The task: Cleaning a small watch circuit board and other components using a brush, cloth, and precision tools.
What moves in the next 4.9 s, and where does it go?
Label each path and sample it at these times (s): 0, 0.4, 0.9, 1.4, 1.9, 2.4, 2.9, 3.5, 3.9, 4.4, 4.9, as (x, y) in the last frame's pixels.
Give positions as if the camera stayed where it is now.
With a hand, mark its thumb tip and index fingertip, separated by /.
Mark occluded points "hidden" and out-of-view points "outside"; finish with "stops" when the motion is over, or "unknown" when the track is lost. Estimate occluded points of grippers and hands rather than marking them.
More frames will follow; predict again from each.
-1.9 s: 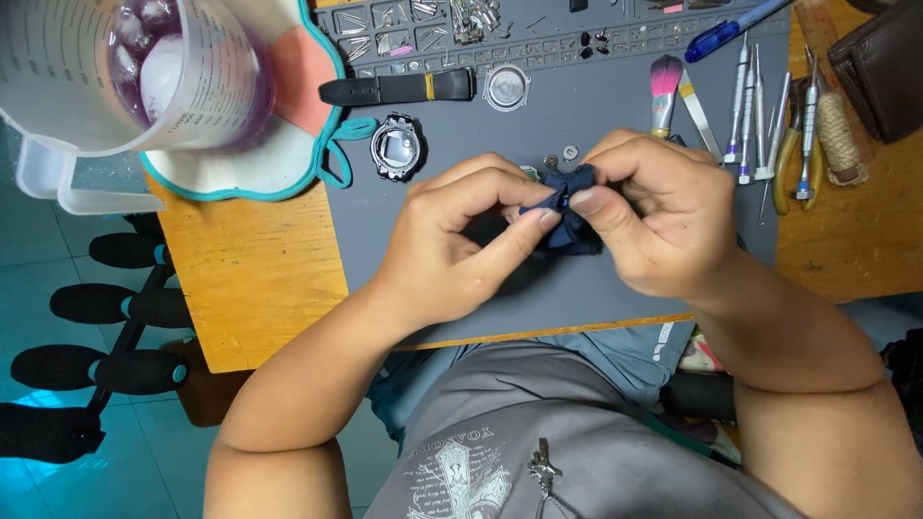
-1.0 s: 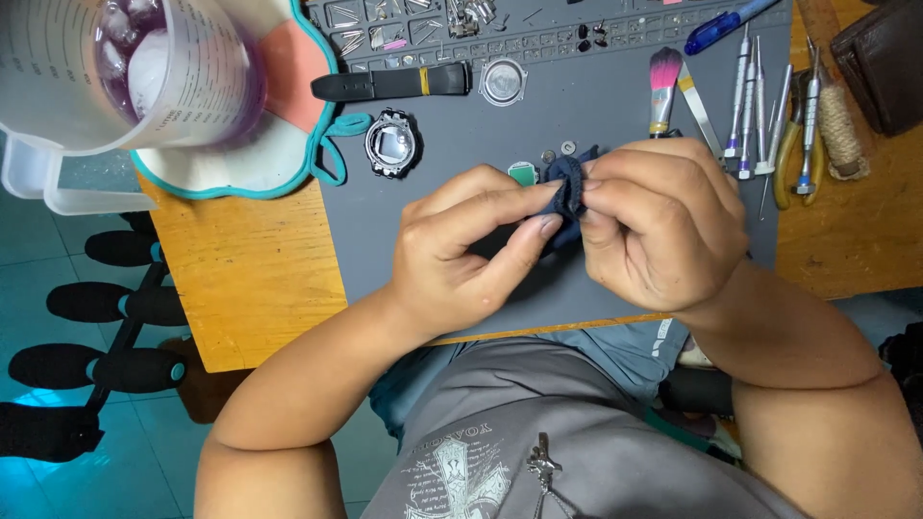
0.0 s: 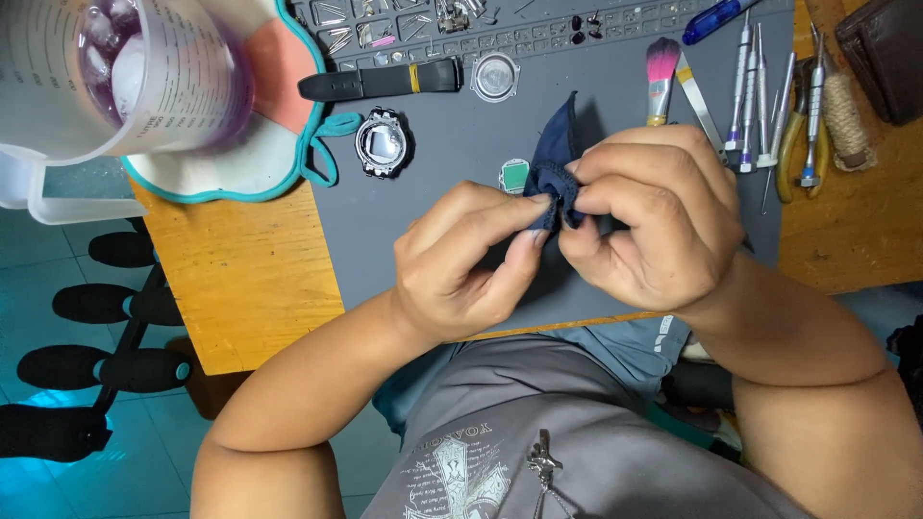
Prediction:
navy blue cloth: (554, 170) (553, 182) (551, 198) (538, 191) (542, 199) (539, 204) (543, 188) (540, 199) (553, 201) (545, 221) (524, 175)
round green circuit board: hidden (537, 187) (541, 199) (543, 200) (543, 203) (532, 215) (546, 195) (551, 212) (556, 240) (546, 232) (578, 208)
left hand: (531, 224)/(538, 202) (516, 210)/(512, 193) (522, 217)/(507, 210) (525, 240)/(519, 229) (525, 231)/(511, 226) (522, 231)/(498, 236) (537, 234)/(532, 226) (531, 251)/(518, 238) (524, 263)/(509, 247) (510, 224)/(508, 221) (448, 141)/(455, 125)
right hand: (573, 217)/(583, 190) (570, 203)/(585, 184) (568, 200)/(587, 185) (556, 198)/(565, 178) (565, 194)/(573, 186) (553, 211)/(563, 196) (559, 196)/(562, 194) (560, 215)/(563, 210) (609, 204)/(590, 198) (586, 240)/(577, 214) (621, 195)/(622, 184)

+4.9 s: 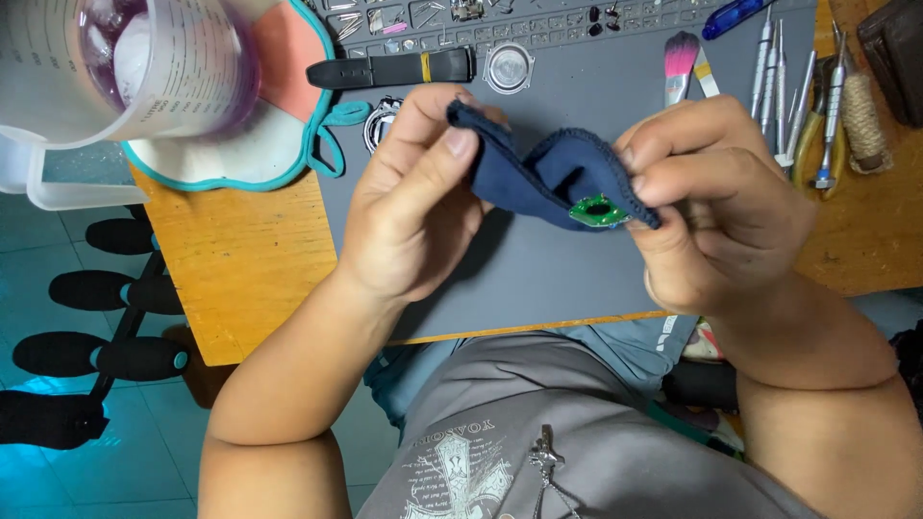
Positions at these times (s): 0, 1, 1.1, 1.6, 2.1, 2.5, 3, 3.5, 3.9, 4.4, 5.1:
navy blue cloth: (541, 176) (558, 212) (574, 230) (567, 234) (547, 215) (577, 181) (550, 181) (325, 282) (303, 232) stops
round green circuit board: (597, 212) hidden hidden hidden hidden (555, 206) (584, 216) (650, 146) (583, 160) (538, 196) (493, 195)
left hand: (464, 139)/(472, 123) (538, 217)/(537, 219) (541, 232)/(553, 218) (552, 230)/(566, 211) (524, 194)/(556, 184) (524, 182)/(543, 187) (531, 199)/(530, 211) (272, 261)/(296, 257) (264, 253)/(250, 213) (531, 190)/(520, 217) (481, 197)/(474, 197)
right hand: (642, 199)/(643, 188) (587, 228)/(577, 231) (630, 209)/(627, 201) (622, 201)/(616, 178) (606, 194)/(618, 175) (680, 191)/(689, 149) (564, 241)/(595, 174) (638, 169)/(674, 96) (570, 176)/(577, 136) (507, 216)/(538, 165) (548, 172)/(558, 153)

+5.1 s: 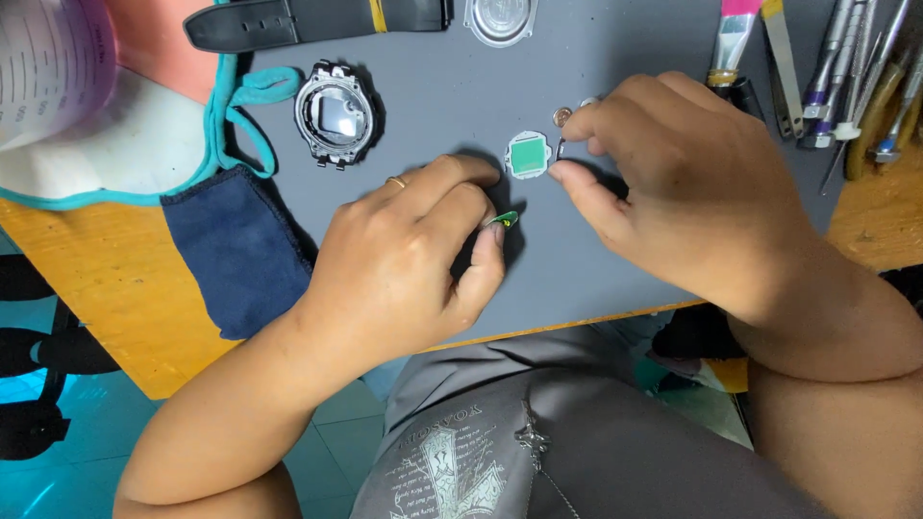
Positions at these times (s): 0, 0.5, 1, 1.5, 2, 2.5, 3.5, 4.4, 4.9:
tiny dark connector strip: (560, 148) (560, 156) (577, 157) (557, 150) hidden hidden hidden (554, 150) (554, 150)
left hand: (487, 226)/(476, 221) (500, 230)/(493, 223) (506, 231)/(495, 227) (503, 230)/(489, 229) (504, 231)/(488, 227) (500, 233)/(484, 229) (499, 230)/(484, 228) (502, 228)/(487, 226) (504, 225)/(492, 221)
right hand: (567, 163)/(583, 141) (566, 164)/(582, 157) (599, 151)/(595, 166) (571, 149)/(565, 147) (563, 151)/(557, 154) (543, 140)/(545, 132) (546, 139)/(556, 144) (578, 121)/(562, 127) (567, 165)/(554, 125)

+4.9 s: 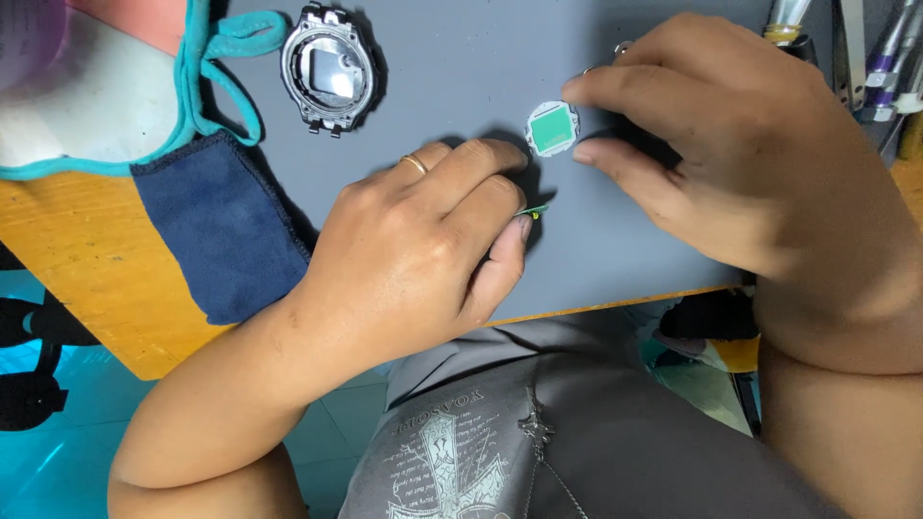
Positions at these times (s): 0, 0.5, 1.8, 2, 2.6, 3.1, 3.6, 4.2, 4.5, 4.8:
round green circuit board: (532, 212) (533, 212) (535, 211) (535, 211) (535, 211) (531, 209) (530, 199) (560, 144) (560, 137) (555, 129)
white watch display module with green panel: (551, 128) (551, 127) (553, 125) (553, 125) (553, 125) (532, 135) stops
left hand: (517, 211)/(503, 206) (518, 213)/(503, 206) (519, 210)/(505, 203) (519, 210)/(505, 203) (517, 211)/(507, 201) (515, 210)/(499, 211) (519, 197)/(509, 226) (489, 173)/(487, 186) (485, 179)/(495, 171) (506, 203)/(517, 158)
right hand: (589, 141)/(576, 94) (590, 128)/(577, 96) (588, 124)/(577, 96) (591, 124)/(580, 96) (593, 124)/(584, 97) (591, 136)/(585, 91) (544, 212)/(533, 190) (574, 157)/(546, 116) (564, 156)/(549, 96) (567, 150)/(545, 83)

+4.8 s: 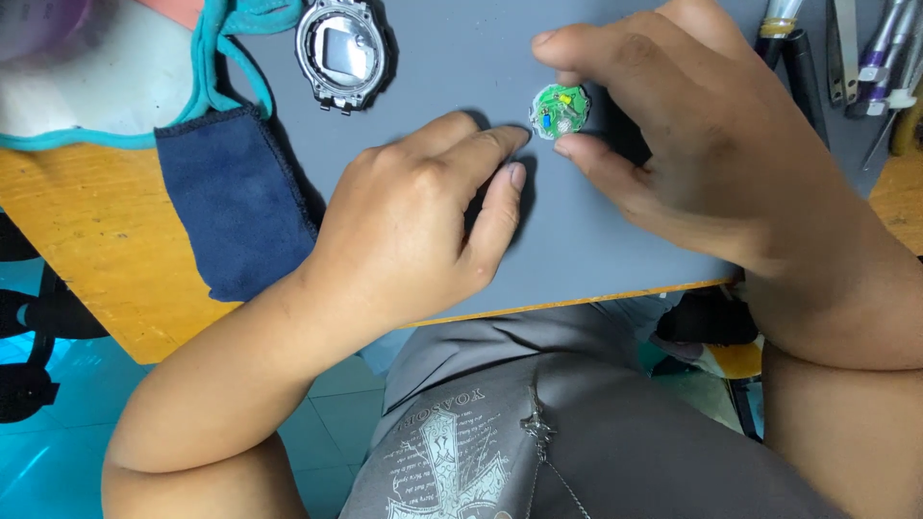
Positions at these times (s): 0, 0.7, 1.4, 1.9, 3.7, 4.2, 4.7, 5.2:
dark gray precision screwdriver: (806, 85) (806, 85) (806, 85) (806, 85) (865, 116) outside outside outside
left hand: (517, 173)/(527, 133) (519, 188)/(530, 128) (504, 166)/(521, 122) (505, 167)/(522, 124) (518, 166)/(544, 142) (532, 200)/(564, 175) (547, 177)/(567, 156) (568, 185)/(545, 192)
right hand: (576, 129)/(557, 57) (566, 132)/(550, 59) (572, 126)/(550, 66) (575, 136)/(546, 69) (815, 132)/(874, 67) outside outside outside

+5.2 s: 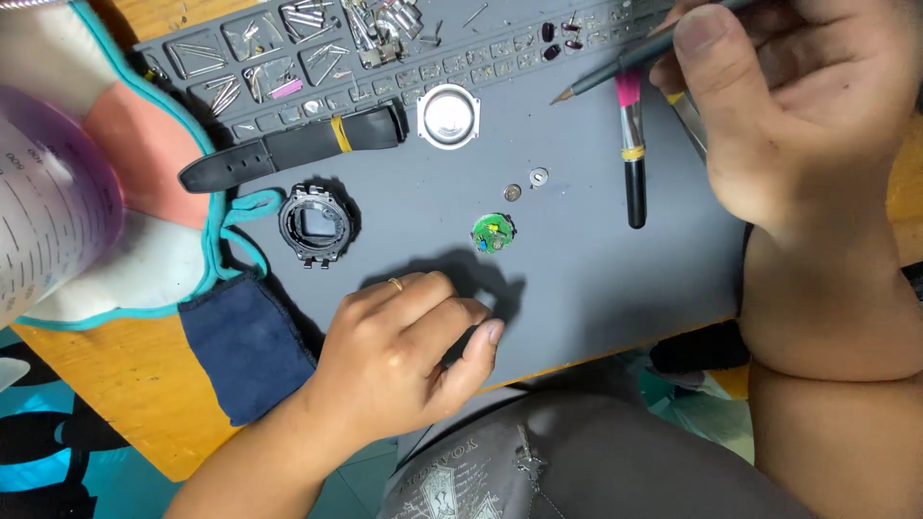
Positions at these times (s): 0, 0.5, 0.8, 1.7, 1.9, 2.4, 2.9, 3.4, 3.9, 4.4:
dark gray precision screwdriver: (666, 40) (677, 24) (667, 25) (669, 143) (655, 231) (633, 270) (637, 258) (636, 248) (639, 248) (675, 289)
left hand: (489, 319)/(475, 321) (482, 321)/(467, 333) (483, 320)/(464, 334) (417, 275)/(443, 234) (411, 271)/(452, 241) (421, 274)/(451, 272) (426, 277)/(450, 265) (438, 282)/(455, 273) (447, 286)/(462, 263) (478, 304)/(472, 262)
right hand: (696, 3)/(698, 9) (682, 15)/(683, 15) (663, 20)/(657, 24) (712, 133)/(707, 82) (656, 235)/(674, 183) (616, 271)/(637, 231) (606, 249)/(623, 215) (610, 231)/(624, 205) (599, 235)/(619, 208) (591, 271)/(616, 246)

